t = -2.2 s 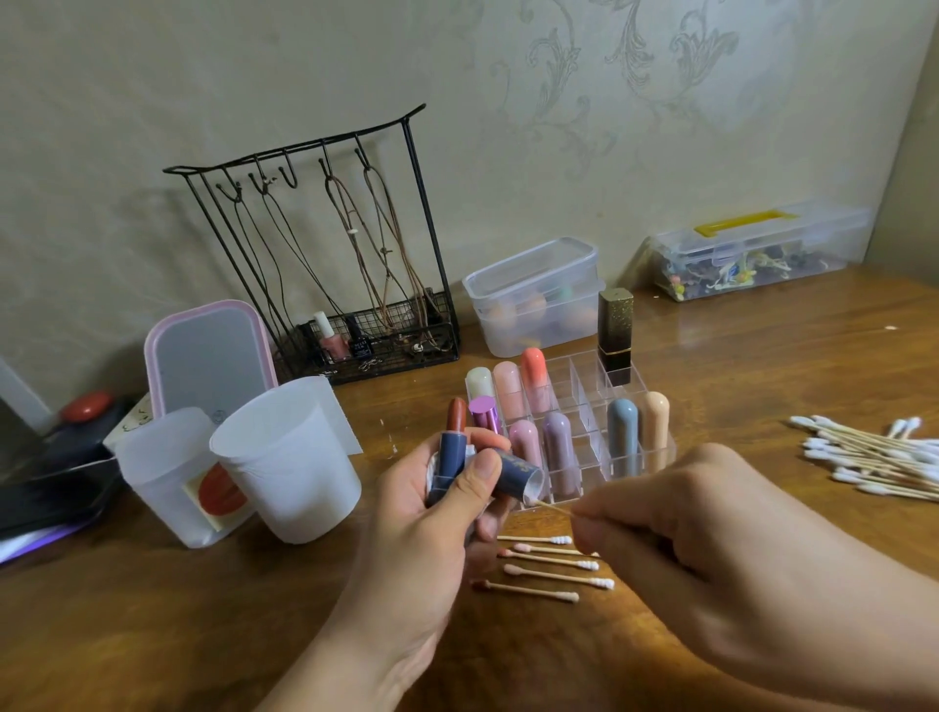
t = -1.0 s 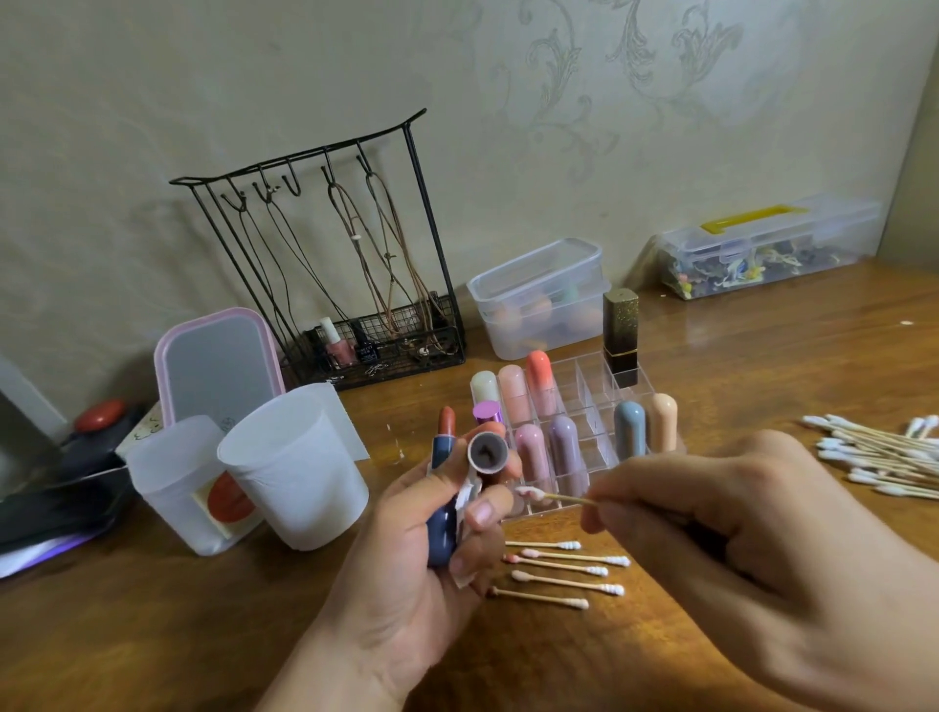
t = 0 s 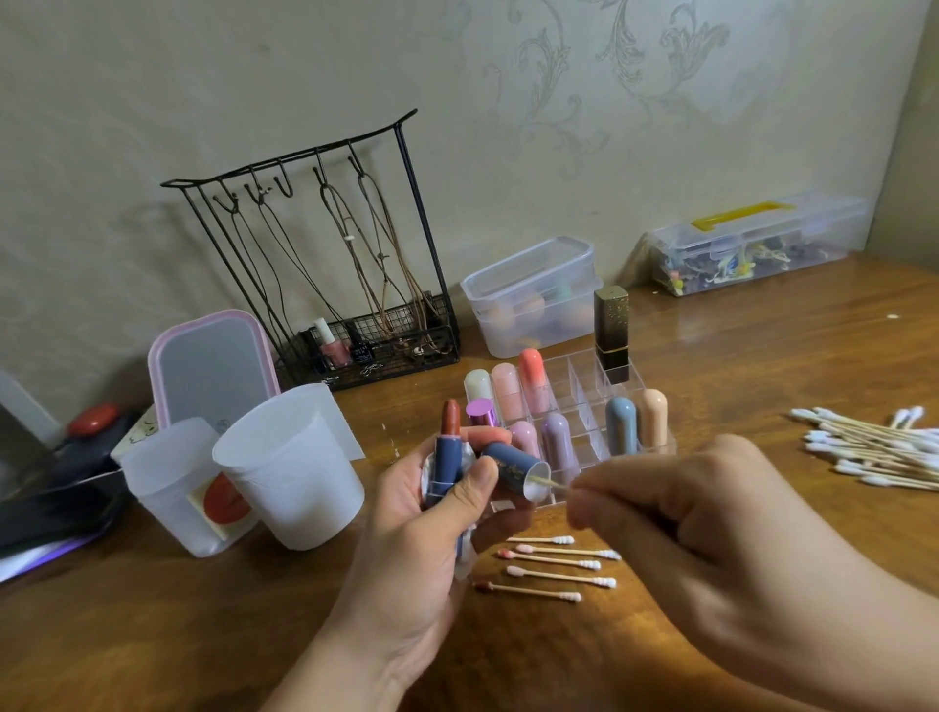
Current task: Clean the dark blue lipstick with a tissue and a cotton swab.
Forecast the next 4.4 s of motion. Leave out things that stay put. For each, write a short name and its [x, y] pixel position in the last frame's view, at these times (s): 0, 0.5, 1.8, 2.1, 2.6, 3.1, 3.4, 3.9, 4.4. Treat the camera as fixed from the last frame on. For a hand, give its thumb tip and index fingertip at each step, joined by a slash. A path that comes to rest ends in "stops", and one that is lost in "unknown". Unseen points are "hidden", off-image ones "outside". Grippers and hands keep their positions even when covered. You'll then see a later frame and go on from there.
dark blue lipstick cap: [516, 470] [514, 474] [500, 460] [507, 468] [514, 471] [520, 474] [506, 468] stops
wooden cotton swab: [555, 484] [547, 510] [554, 474] [546, 514] [558, 508] [568, 501] [556, 507] [555, 508] [545, 517]
left hand: [498, 465]/[517, 445] [490, 468]/[514, 444] [499, 495]/[504, 433] [504, 494]/[504, 437] [512, 502]/[509, 448] [521, 501]/[513, 445] [505, 496]/[499, 441] [507, 491]/[500, 440] [518, 481]/[506, 448]
right hand: [564, 509]/[620, 562] [565, 524]/[637, 579] [590, 501]/[593, 525] [561, 536]/[632, 588] [569, 532]/[646, 585] [576, 511]/[653, 568] [563, 541]/[624, 617] [560, 535]/[614, 606] [560, 535]/[640, 588]

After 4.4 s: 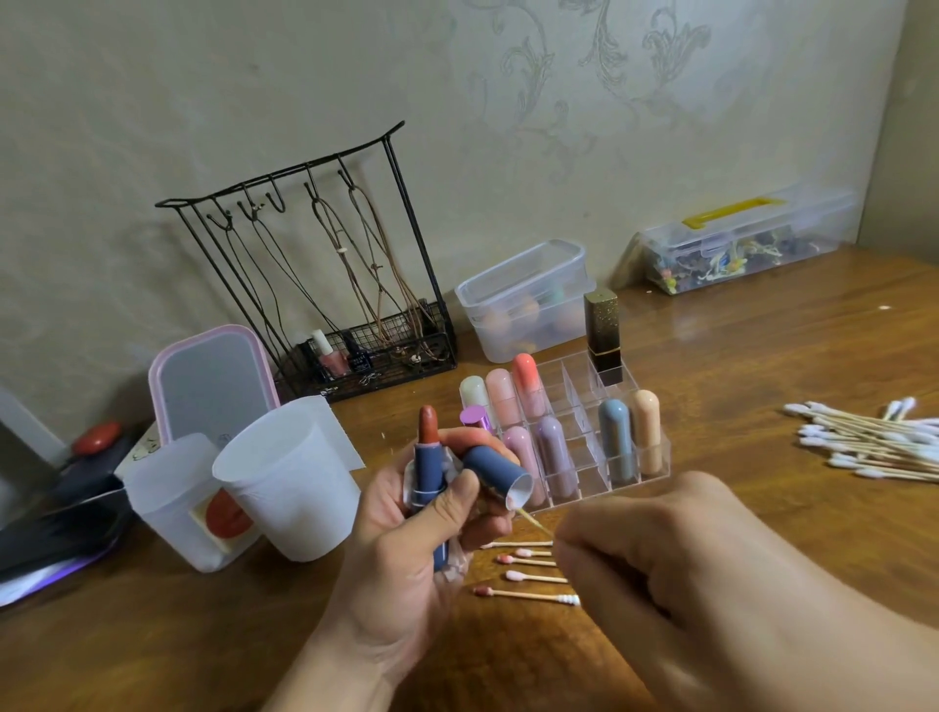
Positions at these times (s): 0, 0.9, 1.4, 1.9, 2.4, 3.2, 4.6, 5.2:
dark blue lipstick: [430, 480] [459, 515] [466, 511] [471, 513] hidden hidden hidden [478, 526]
dark blue lipstick cap: [499, 476] [507, 473] [524, 487] [531, 492] hidden hidden hidden [537, 506]
crumpled white tissue: [455, 559] [484, 565] [486, 573] [495, 573] hidden hidden hidden [496, 577]
wooden cotton swab: [536, 523] [537, 480] [547, 478] [544, 502] hidden hidden hidden [552, 512]
left hand: [508, 488]/[497, 455] [489, 458]/[536, 460] [502, 464]/[539, 475] [513, 478]/[545, 486] unknown
right hand: [551, 540]/[630, 590] [573, 484]/[555, 491] [582, 488]/[552, 484] [553, 520]/[542, 539] unknown

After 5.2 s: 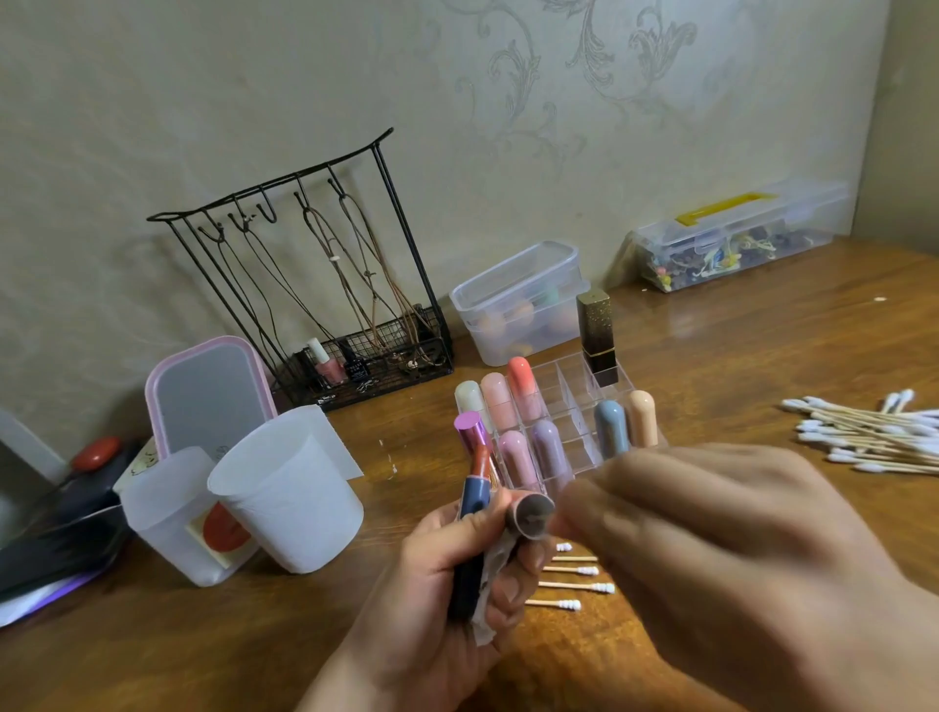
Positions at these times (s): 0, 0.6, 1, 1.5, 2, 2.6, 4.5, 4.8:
dark blue lipstick: [471, 536] [444, 525] [436, 521] [485, 544] [510, 555] [484, 548] stops
dark blue lipstick cap: [530, 514] [489, 495] [488, 492] [563, 513] [587, 522] [551, 496] [541, 523] [542, 524]
crumpled white tissue: [490, 587] [467, 565] [460, 566] [507, 596] [535, 607] [516, 585] [516, 603] [514, 602]
wooden cotton swab: [547, 518] [615, 384] [552, 549] [599, 549] stops
wooden cotton swab: hidden hidden hidden hidden hidden [706, 280] [569, 523] [574, 516]
left hand: [549, 536]/[556, 526] [509, 506]/[527, 500] [493, 487]/[517, 484] [527, 515]/[567, 515] [582, 603]/[585, 522] [546, 580]/[560, 489] [542, 621]/[554, 525] [518, 496]/[563, 463]
right hand: [577, 498]/[569, 497] [633, 371]/[628, 376] [572, 526]/[557, 524] [778, 371]/[760, 378] [774, 407]/[782, 397] [709, 284]/[709, 323] [568, 504]/[559, 505] [581, 500]/[569, 500]

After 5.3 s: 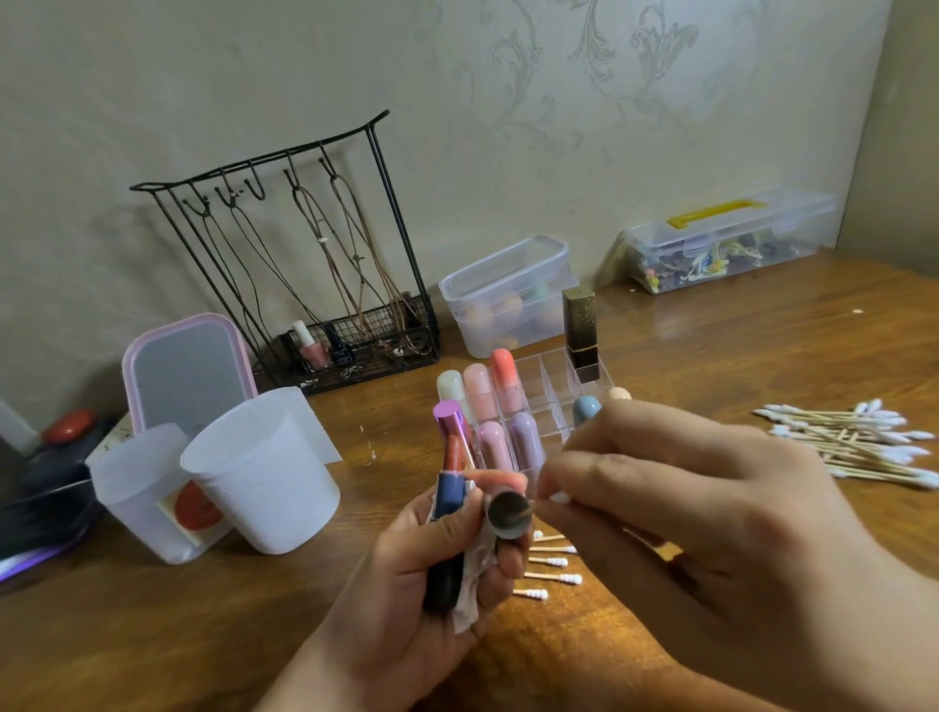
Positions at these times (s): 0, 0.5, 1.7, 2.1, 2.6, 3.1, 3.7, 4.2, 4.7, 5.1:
dark blue lipstick: hidden hidden [447, 525] [448, 524] [448, 523] [440, 522] [439, 520] [431, 501] [422, 492] [416, 485]
dark blue lipstick cap: hidden hidden [510, 505] [503, 499] [511, 497] [490, 484] [498, 489] [501, 490] [500, 490] [490, 489]
crumpled white tissue: hidden hidden [468, 575] [470, 574] [469, 572] [461, 571] [458, 575] [449, 567] [440, 570] [433, 568]
wooden cotton swab: hidden hidden [528, 512] [526, 518] [531, 489] [586, 428] [526, 479] [538, 481] [536, 484] [525, 492]

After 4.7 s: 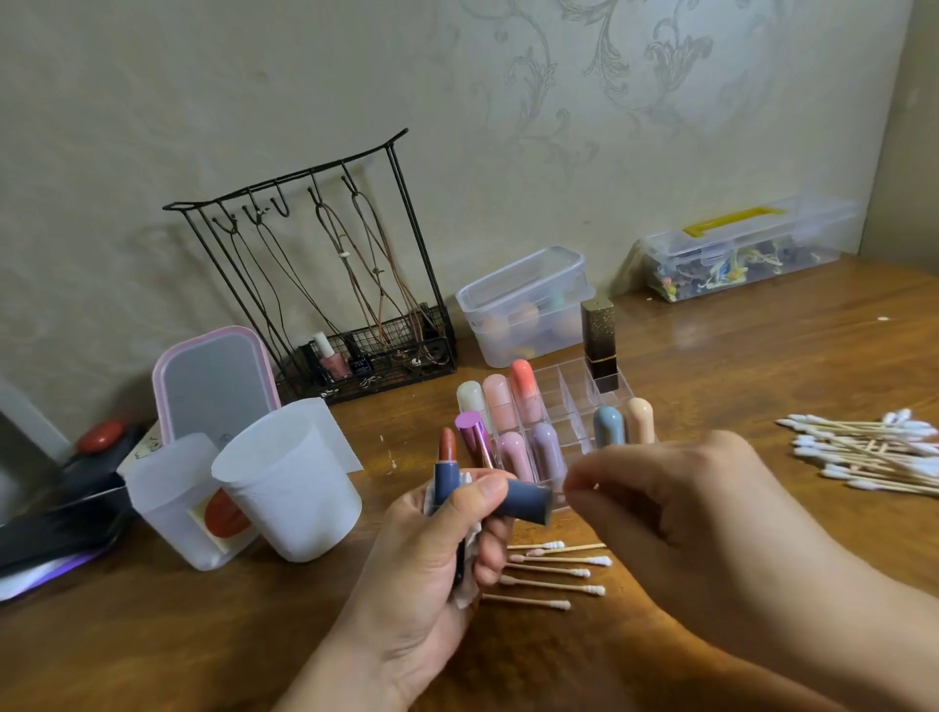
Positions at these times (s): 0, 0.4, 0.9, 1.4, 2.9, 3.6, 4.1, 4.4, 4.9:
dark blue lipstick: [448, 502] [441, 495] [431, 518] [457, 515] [427, 519] [432, 525] [463, 517] [421, 508] [459, 534]
dark blue lipstick cap: [524, 501] [513, 500] [469, 473] [525, 503] [465, 472] [474, 473] [529, 516] [465, 455] [496, 454]
crumpled white tissue: [467, 580] [459, 577] [451, 584] [473, 583] [447, 581] [448, 588] [469, 590] [442, 550] [486, 519]
wooden cotton swab: [559, 495] [548, 503] [544, 507] [562, 495] [556, 488] [545, 514] [558, 508] [553, 484] hidden
left hand: [506, 488]/[521, 492] [494, 476]/[514, 490] [454, 443]/[482, 467] [512, 462]/[533, 491] [450, 453]/[482, 468] [462, 450]/[484, 470] [529, 476]/[527, 505] [449, 443]/[482, 447] [464, 449]/[510, 459]
right hand: [566, 513]/[567, 531] [557, 534]/[564, 557] [582, 525]/[583, 537] [567, 519]/[582, 535] [587, 506]/[614, 538] [575, 535]/[606, 561] [557, 544]/[573, 552] [569, 511]/[583, 520] [456, 632]/[489, 581]

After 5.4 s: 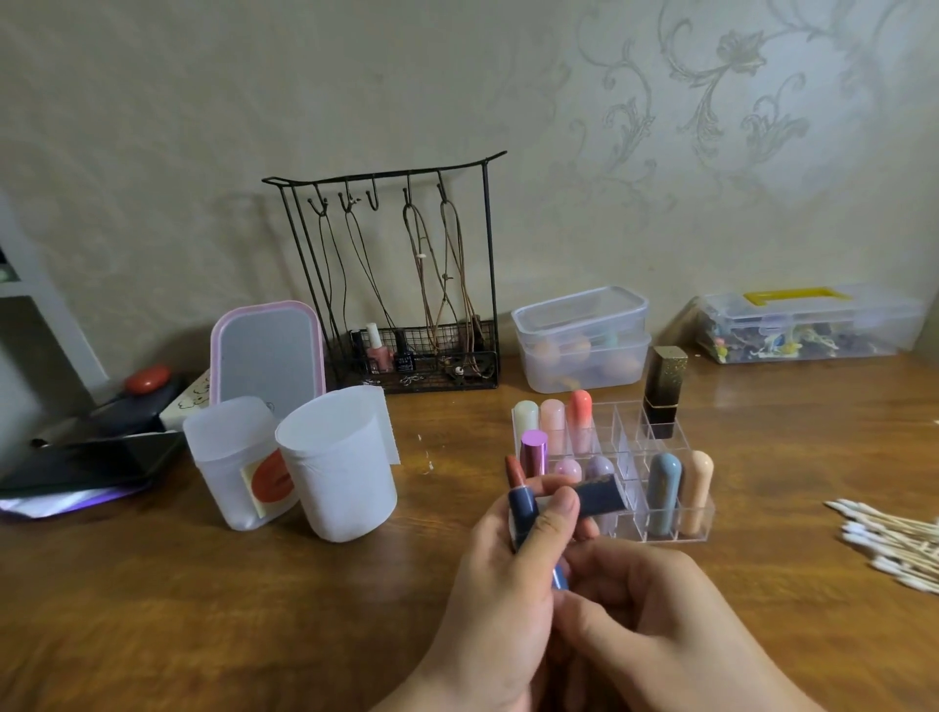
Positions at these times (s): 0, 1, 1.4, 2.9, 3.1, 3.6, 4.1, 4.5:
dark blue lipstick: [530, 521] [552, 556] [597, 477] [588, 519] [582, 514] [564, 512] [538, 493] [532, 487]
dark blue lipstick cap: [596, 498] [407, 424] [541, 557] [548, 593] [552, 589] [540, 570] [524, 542] [520, 553]
crumpled white tissue: [505, 522] [425, 493] [505, 510] [501, 537] [503, 538] [542, 629] [530, 585] [540, 591]
left hand: [575, 496]/[584, 478] [401, 411]/[430, 431] [574, 490]/[590, 488] [605, 531]/[616, 500] [605, 500]/[614, 489] [547, 476]/[596, 501] [496, 464]/[566, 473] [499, 466]/[548, 471]
right hand: [537, 605]/[531, 601] [551, 650]/[567, 621] [598, 552]/[603, 523] [593, 588]/[600, 517] [600, 519]/[551, 542] [583, 541]/[566, 464] [534, 609]/[532, 586] [544, 608]/[544, 619]

